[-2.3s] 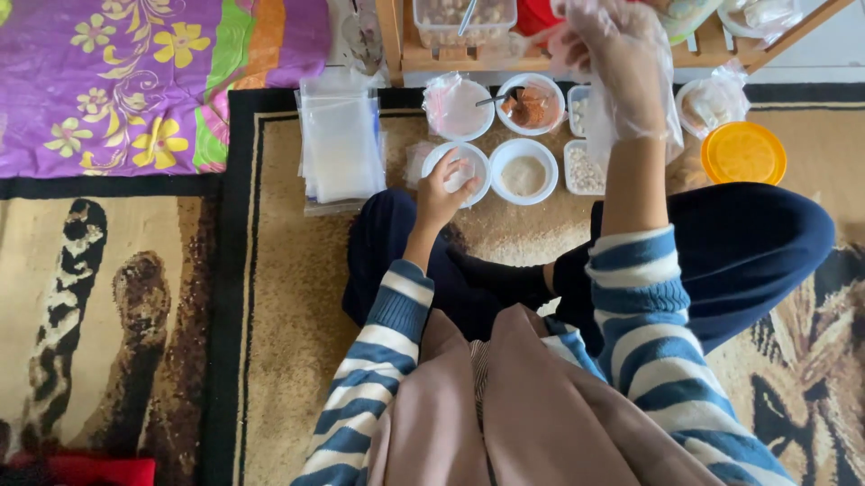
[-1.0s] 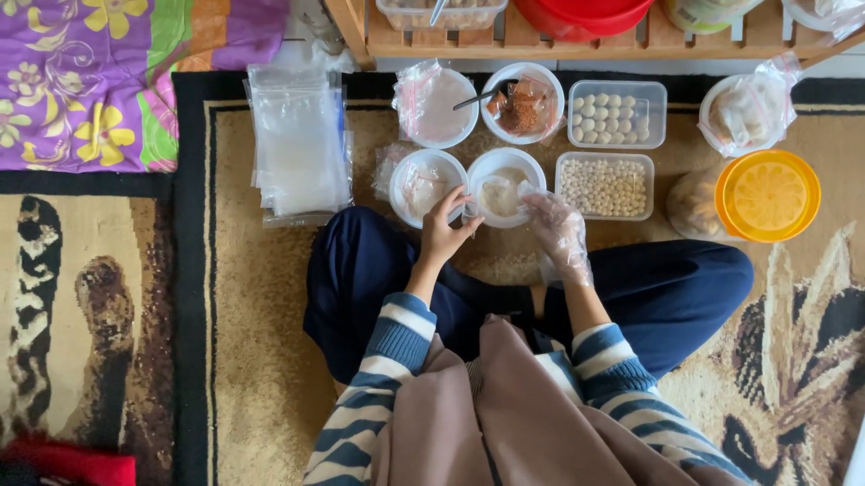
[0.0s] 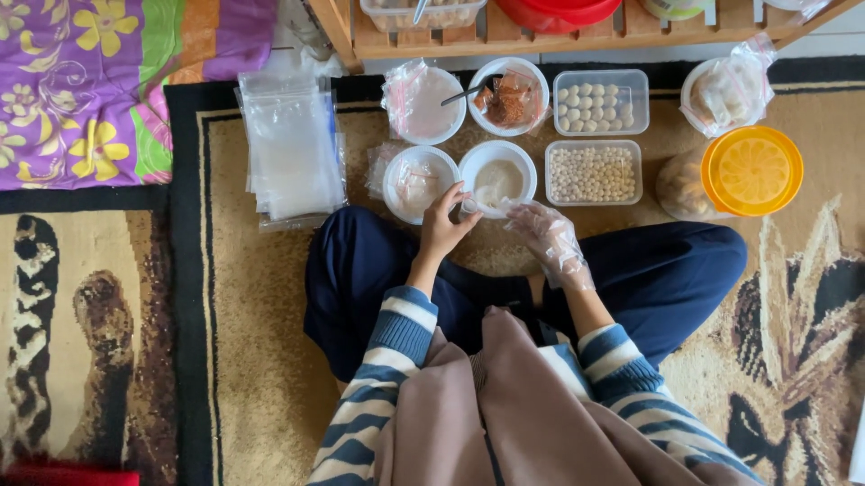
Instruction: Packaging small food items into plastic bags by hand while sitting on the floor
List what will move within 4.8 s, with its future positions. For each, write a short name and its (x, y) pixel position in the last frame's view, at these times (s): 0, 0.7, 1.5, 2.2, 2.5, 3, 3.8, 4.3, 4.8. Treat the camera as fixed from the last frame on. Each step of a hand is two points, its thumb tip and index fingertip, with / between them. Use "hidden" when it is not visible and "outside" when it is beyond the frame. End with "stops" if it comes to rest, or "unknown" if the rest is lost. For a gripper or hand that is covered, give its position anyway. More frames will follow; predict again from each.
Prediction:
small clear plastic bag: (466, 207) (465, 201) (466, 197) (481, 190) (486, 191) (481, 192) (442, 183) stops
clear plastic spoon: (503, 209) (499, 209) (525, 199) (523, 190) (512, 192) (507, 199) (497, 189) (508, 189) (495, 196)
left hand: (482, 214)/(464, 180) (483, 211)/(465, 180) (484, 204)/(466, 172) (497, 203)/(485, 161) (496, 203)/(485, 163) (494, 200)/(475, 164) (462, 179)/(427, 155) stops
right hand: (509, 227)/(508, 216) (514, 216)/(511, 209) (535, 195)/(533, 199) (543, 191)/(541, 193) (525, 199)/(521, 191) (513, 213)/(509, 209) (507, 196)/(503, 192) (524, 200)/(516, 192) (511, 205)/(500, 201)

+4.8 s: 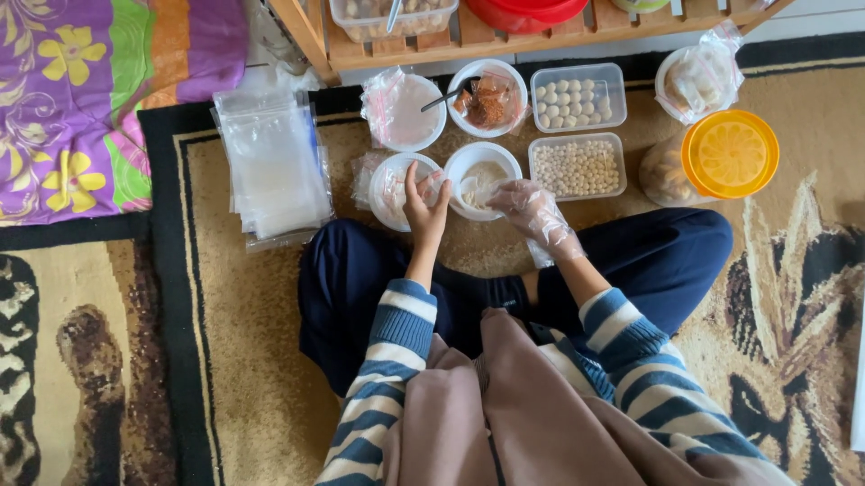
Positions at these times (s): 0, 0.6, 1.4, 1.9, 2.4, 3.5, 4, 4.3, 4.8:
small clear plastic bag: (430, 186) (431, 186) (432, 184) (438, 187) (470, 191) (470, 198) (463, 192) (439, 184) (430, 185)
clear plastic spoon: (484, 197) (495, 190) (487, 203) (484, 200) (510, 189) (494, 202) (506, 189) (504, 174) (483, 197)
left hand: (450, 183)/(414, 160) (449, 182)/(415, 160) (451, 183)/(417, 161) (459, 187)/(423, 159) (486, 203)/(463, 164) (488, 209)/(466, 166) (481, 202)/(454, 164) (458, 187)/(425, 159) (447, 182)/(414, 159)
right hand: (500, 204)/(489, 202) (507, 199)/(501, 189) (498, 212)/(497, 206) (499, 208)/(494, 205) (534, 194)/(533, 193) (496, 220)/(493, 209) (527, 201)/(520, 192) (523, 195)/(518, 184) (496, 209)/(483, 203)

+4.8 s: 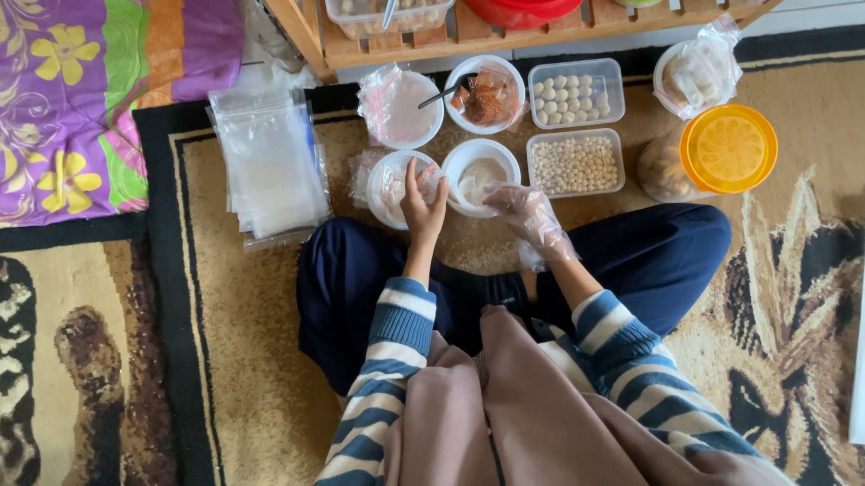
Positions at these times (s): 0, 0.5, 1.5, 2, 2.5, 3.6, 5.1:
small clear plastic bag: (428, 181) (429, 181) (433, 181) (434, 182) (432, 182) (448, 186) (458, 189)
clear plastic spoon: (482, 193) (491, 171) (495, 168) (486, 197) (497, 169) (497, 197) (498, 187)
left hand: (446, 178)/(412, 155) (446, 179)/(412, 155) (453, 181)/(416, 155) (454, 182)/(418, 156) (452, 183)/(415, 156) (463, 188)/(441, 165) (473, 198)/(442, 158)
right hand: (496, 204)/(482, 199) (504, 176)/(495, 174) (508, 178)/(501, 174) (499, 209)/(489, 207) (510, 176)/(504, 164) (509, 197)/(506, 196) (513, 201)/(509, 189)

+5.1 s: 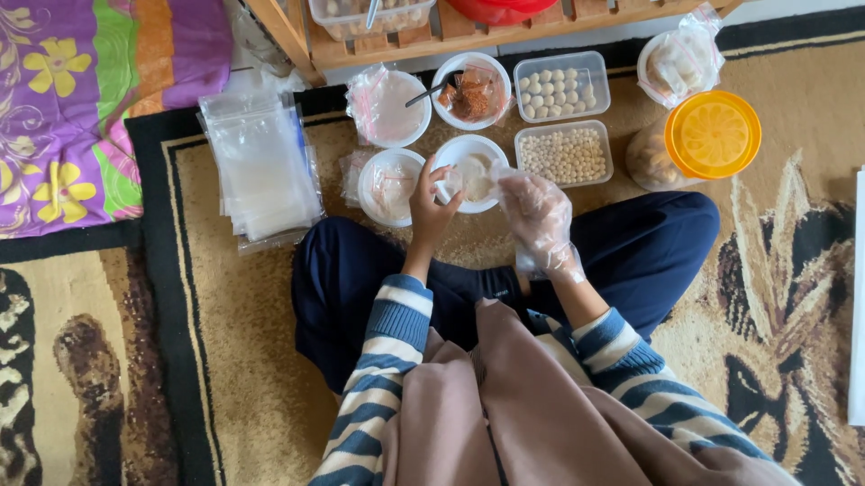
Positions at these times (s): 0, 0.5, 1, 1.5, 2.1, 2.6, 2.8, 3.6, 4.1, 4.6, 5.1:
small clear plastic bag: (449, 185) (425, 175) (428, 176) (431, 177) (432, 176) (444, 184) (453, 188) (450, 187) (426, 178) stops
clear plastic spoon: (487, 180) (502, 168) (474, 172) (476, 186) (484, 184) (496, 177) (496, 172) (482, 181) (476, 185) (477, 185) (497, 181)
left hand: (464, 193)/(432, 155) (428, 176)/(405, 155) (437, 178)/(413, 156) (440, 178)/(416, 154) (442, 178)/(418, 154) (461, 193)/(434, 156) (470, 199)/(447, 160) (464, 199)/(442, 159) (445, 184)/(409, 154) stops
right hand: (502, 193)/(497, 182) (525, 176)/(520, 165) (481, 178)/(475, 177) (485, 191)/(481, 190) (494, 190)/(492, 184) (520, 170)/(517, 174) (525, 166)/(522, 172) (498, 196)/(495, 186) (482, 195)/(480, 188) (487, 198)/(483, 193) (512, 195)/(507, 189)

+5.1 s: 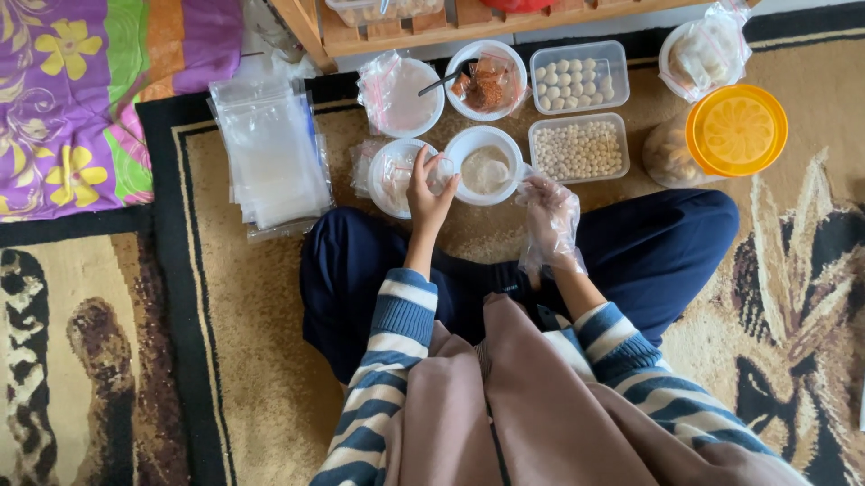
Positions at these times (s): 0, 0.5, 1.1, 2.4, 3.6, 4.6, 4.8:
clear plastic spoon: (508, 174) (501, 184) (492, 160) (489, 169) (489, 180) (500, 160) (500, 171)
right hand: (523, 188)/(518, 182) (513, 183)/(510, 181) (501, 154)/(504, 156) (483, 166)/(496, 165) (491, 186)/(491, 182) (516, 159)/(514, 155) (511, 171)/(509, 167)

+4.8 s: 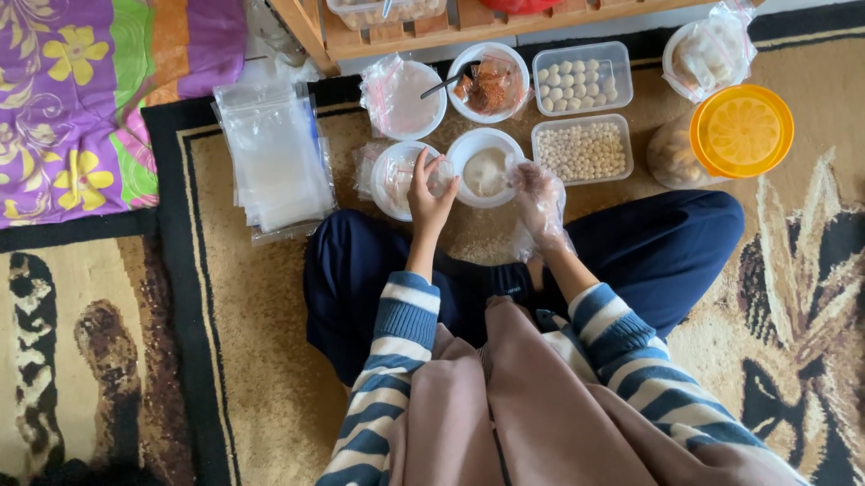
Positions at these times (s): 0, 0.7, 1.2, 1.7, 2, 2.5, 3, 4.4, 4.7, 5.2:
clear plastic spoon: (503, 173) (499, 185) (517, 176) (519, 173) (517, 171) (513, 157) (510, 164) (503, 167) (506, 164) (500, 188)
right hand: (514, 173)/(512, 169) (510, 199)/(508, 189) (531, 177)/(527, 173) (531, 174)/(530, 172) (529, 171)/(527, 169) (531, 148)/(529, 145) (543, 156)/(536, 160) (538, 157)/(530, 162) (544, 162)/(538, 163) (520, 170)/(515, 172)

